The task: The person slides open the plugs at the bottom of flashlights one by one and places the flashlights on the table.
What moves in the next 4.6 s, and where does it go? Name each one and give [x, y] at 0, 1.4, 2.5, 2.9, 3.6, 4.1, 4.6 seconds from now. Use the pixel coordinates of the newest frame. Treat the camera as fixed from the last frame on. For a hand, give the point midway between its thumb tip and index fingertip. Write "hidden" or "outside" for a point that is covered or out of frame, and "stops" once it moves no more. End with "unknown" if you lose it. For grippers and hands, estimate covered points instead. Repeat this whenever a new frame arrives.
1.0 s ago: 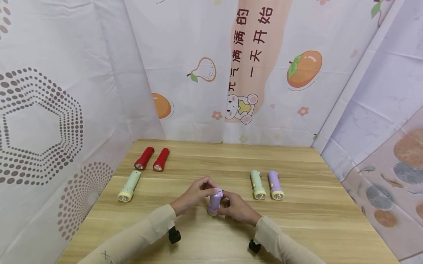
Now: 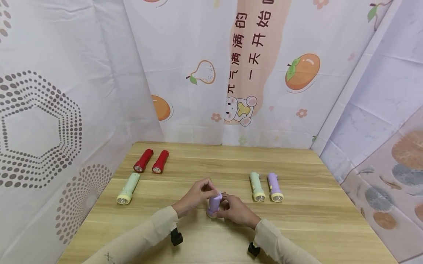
purple flashlight: [214, 204] [214, 202] [221, 191] [229, 189] [236, 186] stops
left hand: [215, 195] [216, 197] [219, 176] [226, 175] [233, 175] stops
right hand: [211, 209] [211, 213] [221, 206] [229, 204] [236, 199] [237, 197] [238, 195]

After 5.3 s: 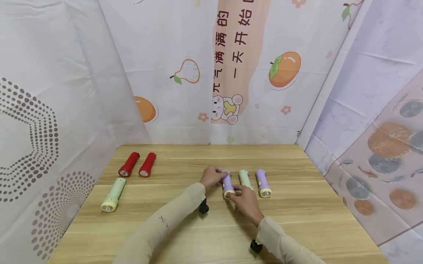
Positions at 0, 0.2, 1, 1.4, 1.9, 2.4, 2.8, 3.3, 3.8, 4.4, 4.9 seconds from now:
left hand: [225, 175] [225, 176] [213, 183] [208, 197] [204, 201] [189, 190] [169, 178] [152, 165] [143, 160] [138, 159] [140, 158]
right hand: [227, 192] [228, 192] [224, 190] [214, 201] [209, 205] [199, 202] [184, 198] [170, 195] [164, 191] [154, 187] [146, 182]

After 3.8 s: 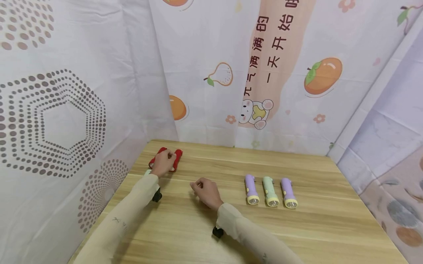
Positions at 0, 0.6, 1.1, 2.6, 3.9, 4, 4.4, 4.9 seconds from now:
red flashlight: [176, 160] [176, 160] [176, 160] [175, 160] [174, 163] [174, 163] [180, 166] [190, 172]
left hand: [172, 155] [168, 154] [169, 153] [170, 158] [170, 153] [171, 153] [176, 155] [186, 160]
right hand: [189, 187] [180, 182] [174, 176] [172, 171] [172, 172] [173, 173] [179, 176] [188, 184]

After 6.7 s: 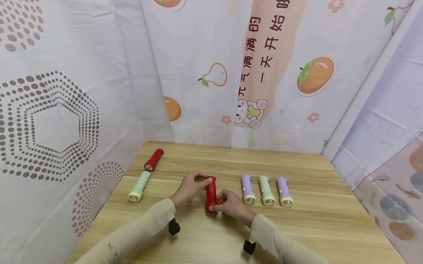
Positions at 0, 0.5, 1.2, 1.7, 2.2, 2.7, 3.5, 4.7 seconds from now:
red flashlight: [211, 194] [212, 197] [212, 204] stops
left hand: [209, 180] [210, 185] [212, 198] [212, 200] [211, 195] stops

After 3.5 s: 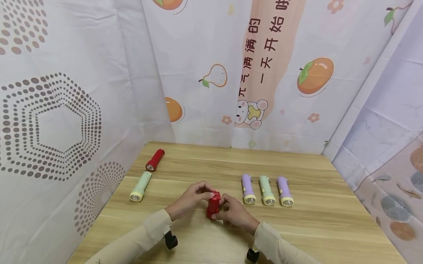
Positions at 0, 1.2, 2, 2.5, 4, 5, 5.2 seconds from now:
red flashlight: [213, 205] [213, 205] [214, 205] [213, 206] [212, 200] [221, 194] [224, 193]
left hand: [213, 195] [214, 195] [213, 196] [214, 196] [212, 188] [221, 179] [223, 178]
right hand: [214, 214] [213, 214] [212, 212] [212, 213] [212, 214] [222, 209] [224, 208]

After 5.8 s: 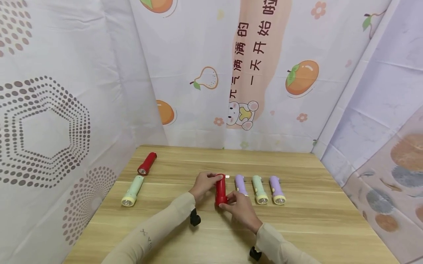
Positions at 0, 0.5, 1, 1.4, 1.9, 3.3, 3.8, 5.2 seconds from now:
left hand: [219, 177] [221, 176] [222, 179] [221, 179] [221, 179] [211, 204] [201, 199] [146, 170]
right hand: [221, 205] [222, 201] [224, 201] [224, 201] [225, 200] [223, 213] [214, 213] [174, 214]

